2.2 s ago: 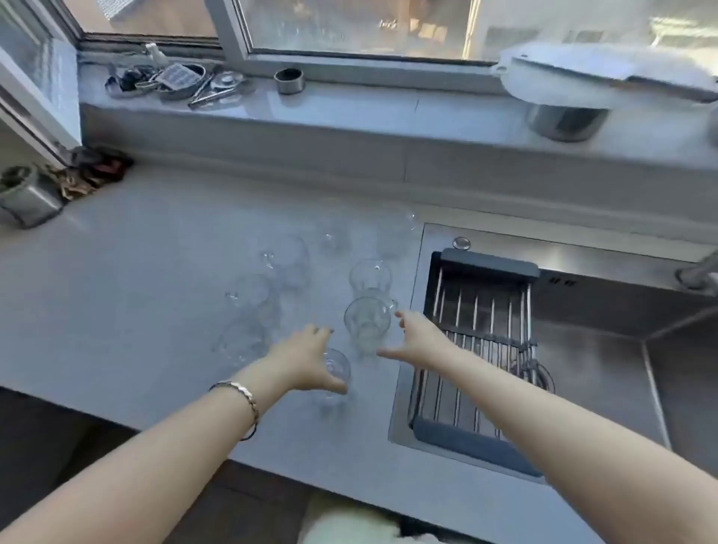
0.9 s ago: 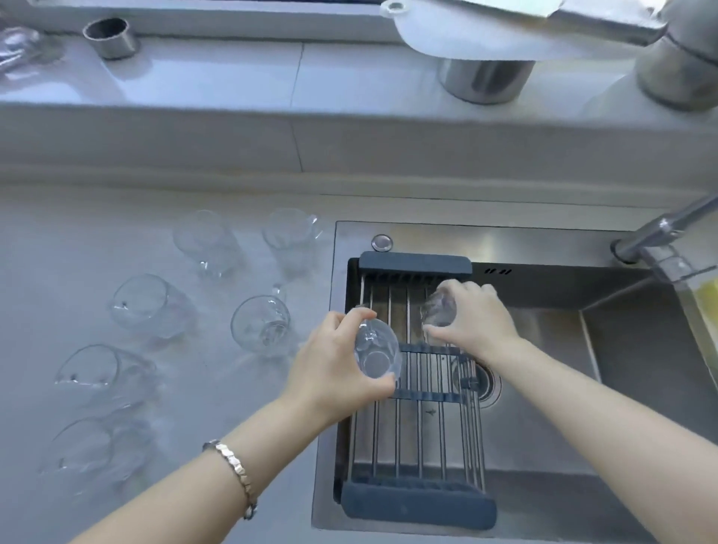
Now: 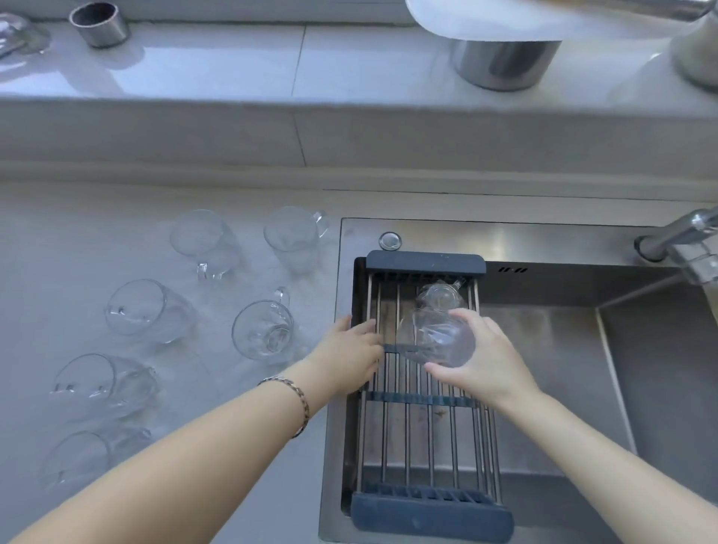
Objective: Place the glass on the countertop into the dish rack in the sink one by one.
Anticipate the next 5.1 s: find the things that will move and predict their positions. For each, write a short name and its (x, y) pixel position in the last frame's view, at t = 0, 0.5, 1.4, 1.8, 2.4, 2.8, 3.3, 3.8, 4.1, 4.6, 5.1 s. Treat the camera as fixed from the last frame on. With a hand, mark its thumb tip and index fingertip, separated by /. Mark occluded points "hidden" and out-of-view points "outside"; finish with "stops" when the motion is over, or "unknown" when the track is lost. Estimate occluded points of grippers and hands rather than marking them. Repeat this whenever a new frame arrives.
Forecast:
clear glass mug: (438, 338) (385, 293) (390, 294) stops
clear glass mug: (295, 238) (295, 238) (298, 247) (428, 390) (383, 346) (387, 343) stops
clear glass mug: (265, 330) (265, 330) (254, 315) (260, 332) (289, 368) (390, 386) (445, 369) (428, 372) stops
clear glass mug: (205, 242) (205, 242) (205, 242) (205, 242) (205, 242) (205, 242) (205, 242) (205, 242) (205, 242) (208, 245) (331, 390)
clear glass mug: (149, 312) (149, 312) (149, 312) (149, 312) (149, 312) (149, 312) (149, 312) (149, 312) (149, 312) (159, 309) (223, 339)
left hand: (377, 357)/(377, 349) (359, 366)/(368, 347) (268, 334)/(235, 282) (276, 360)/(245, 302) (302, 405)/(275, 327) (401, 391)/(357, 339) (353, 403)/(352, 388) (277, 395)/(282, 388) (150, 350)/(115, 305) (161, 337)/(128, 272) (230, 370)/(208, 304)
right hand: (425, 364)/(444, 312) (376, 307)/(396, 267) (276, 270)/(311, 242) (412, 405)/(432, 361) (374, 325)/(407, 328) (368, 474)/(403, 374) (422, 389)/(447, 350) (406, 383)/(429, 343) (264, 344)/(271, 311) (185, 262)/(230, 218) (319, 363)/(321, 353)

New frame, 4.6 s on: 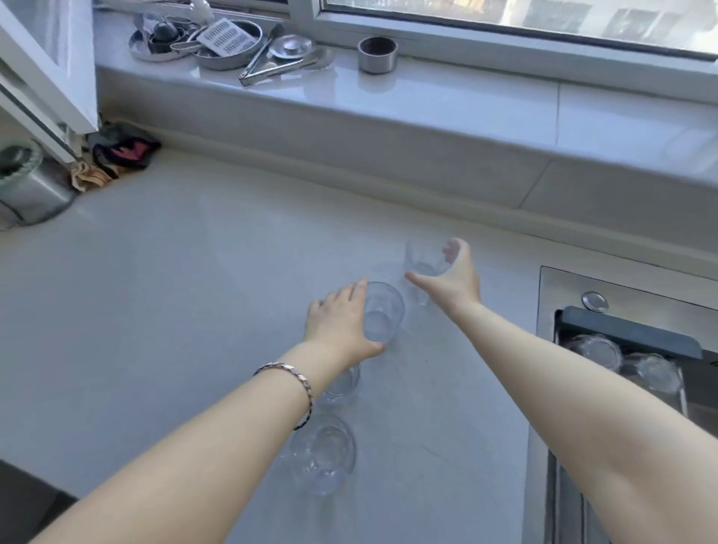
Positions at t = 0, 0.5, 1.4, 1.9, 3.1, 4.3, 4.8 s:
clear glass mug: (623, 456) (623, 456) (623, 456) (623, 456) (623, 456) (648, 454) (673, 448)
clear glass mug: (427, 264) (614, 456) outside (617, 508) (617, 509) (616, 503) (616, 503)
clear glass mug: (379, 313) (452, 361) (578, 491) (539, 483) (705, 536) (678, 527) (668, 513)
left hand: (384, 340)/(362, 272) (464, 395)/(442, 323) outside/(560, 436) (564, 533)/(520, 431) (599, 518)/(628, 468) (646, 463)/(669, 433) (670, 437)/(698, 439)
right hand: (406, 274)/(448, 243) (620, 425)/(570, 407) outside (611, 480)/(606, 490) outside/(700, 496) outside/(680, 515) (663, 540)/(676, 491)

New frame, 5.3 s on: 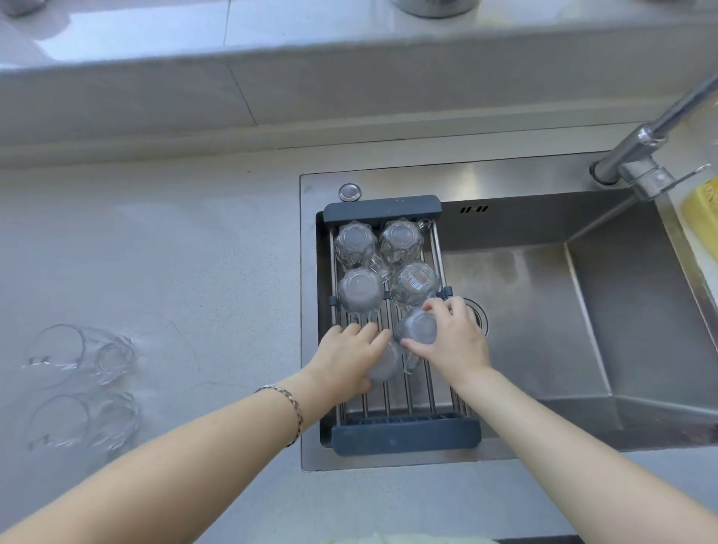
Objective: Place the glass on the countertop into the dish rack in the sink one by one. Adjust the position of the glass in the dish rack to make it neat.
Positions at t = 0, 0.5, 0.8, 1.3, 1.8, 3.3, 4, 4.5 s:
clear glass mug: (381, 359) (386, 345) (381, 338) (371, 336) stops
clear faceted glass mug: (82, 356) (82, 356) (82, 356) (82, 356) (98, 352) hidden (369, 397) (367, 398)
clear faceted glass mug: (84, 423) (84, 423) (84, 423) (84, 423) (64, 432) (439, 421) (436, 391) (427, 386)
left hand: (368, 374)/(386, 323) (361, 349)/(394, 317) (361, 349)/(383, 302) (119, 418)/(63, 387) (87, 441)/(45, 398) (419, 380)/(419, 371) (352, 404)/(380, 382) (354, 406)/(388, 379)
right hand: (402, 341)/(423, 312) (414, 350)/(423, 314) (407, 346)/(418, 308) (176, 372)/(167, 321) (88, 391)/(101, 329) (427, 462)/(445, 388) (415, 391)/(454, 345) (401, 371)/(453, 348)

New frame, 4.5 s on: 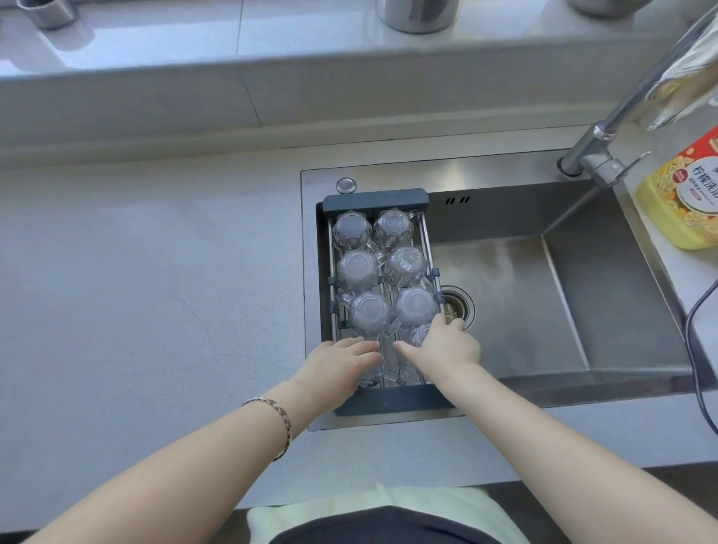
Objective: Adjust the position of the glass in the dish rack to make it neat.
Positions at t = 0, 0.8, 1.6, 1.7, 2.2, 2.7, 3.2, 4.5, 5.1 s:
clear glass mug: (393, 229) (393, 229) (393, 229) (393, 229) (393, 227) (412, 217) (400, 220) (392, 230) (392, 230)
left hand: (354, 370)/(385, 346) (348, 367)/(382, 348) (335, 279)/(348, 258) (331, 254)/(343, 228) (348, 235)/(386, 206) (351, 237)/(363, 222) (370, 232)/(360, 216) (365, 242)/(355, 216) (363, 278)/(359, 243)
right hand: (396, 339)/(442, 319) (400, 350)/(433, 325) (401, 273)/(408, 258) (397, 245)/(405, 223) (376, 237)/(399, 212) (401, 226)/(428, 196) (388, 236)/(402, 202) (391, 235)/(425, 212) (402, 277)/(391, 236)

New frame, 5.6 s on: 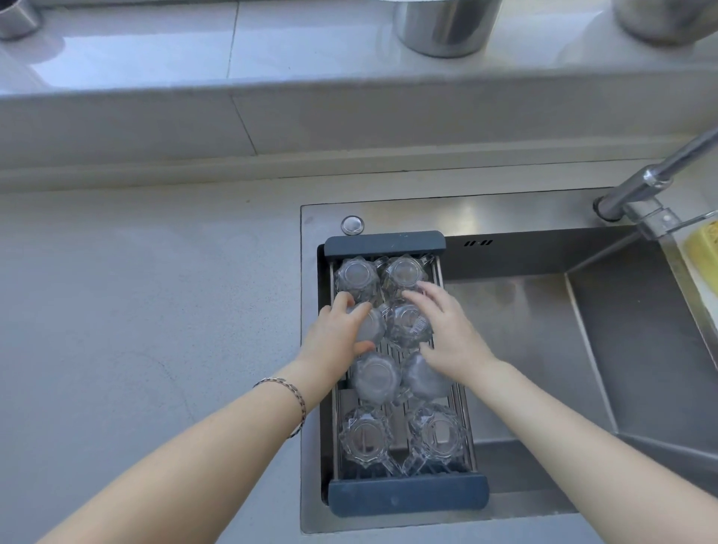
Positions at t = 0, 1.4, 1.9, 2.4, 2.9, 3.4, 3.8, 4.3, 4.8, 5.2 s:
clear glass mug: (376, 378) (376, 378) (377, 391) (361, 379) (367, 378) (372, 377) (369, 376) stops
clear glass mug: (426, 376) (451, 376) (480, 373) (448, 384) (427, 405) (415, 374) (416, 377) stops
clear faceted glass mug: (435, 433) (435, 433) (435, 433) (435, 433) (435, 433) (435, 433) (435, 433) (429, 438) (446, 447) (490, 442)
left hand: (372, 339)/(367, 299) (382, 401)/(359, 359) (358, 371)/(393, 361) (433, 428)/(421, 337) (414, 441)/(423, 360) (365, 399)/(379, 352) (363, 396)/(372, 350) (344, 451)/(394, 420) (351, 453)/(381, 412) (388, 454)/(354, 418)
right hand: (423, 339)/(406, 291) (444, 401)/(446, 341) (458, 379)/(488, 345) (426, 358)/(458, 363) (440, 450)/(423, 370) (424, 394)/(423, 345) (418, 406)/(439, 350) (448, 451)/(410, 416) (442, 479)/(428, 418) (469, 455)/(497, 420)

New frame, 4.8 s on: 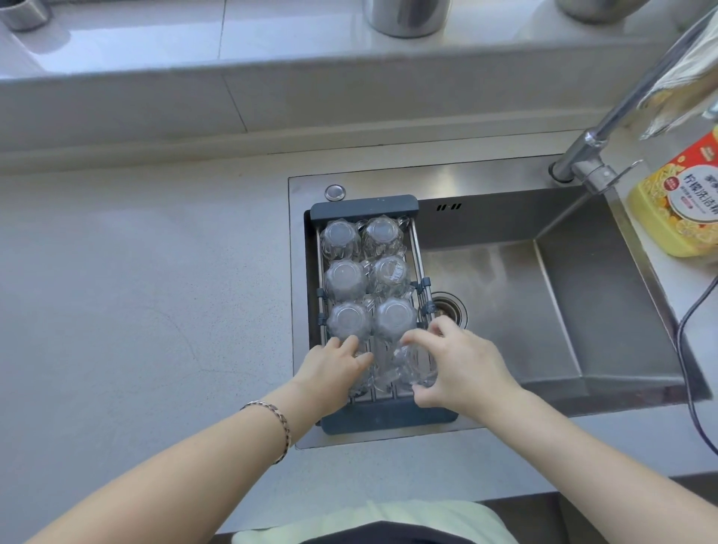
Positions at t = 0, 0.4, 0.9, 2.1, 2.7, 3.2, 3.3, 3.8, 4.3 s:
clear faceted glass mug: (416, 363) (453, 356) (411, 364) (422, 369) (400, 368) stops
left hand: (338, 383)/(364, 349) (370, 382)/(340, 355) (377, 380)/(338, 349) (368, 391)/(356, 348) (367, 391)/(354, 348) (365, 382)/(352, 343) (366, 383)/(352, 342) (362, 384)/(348, 346) (358, 383)/(350, 345)
right hand: (411, 385)/(400, 340) (433, 362)/(458, 337) (393, 372)/(433, 359) (404, 374)/(419, 338) (396, 363)/(408, 341) (391, 340)/(405, 300) (394, 345)/(406, 299) (387, 394)/(406, 346) (403, 390)/(404, 340)

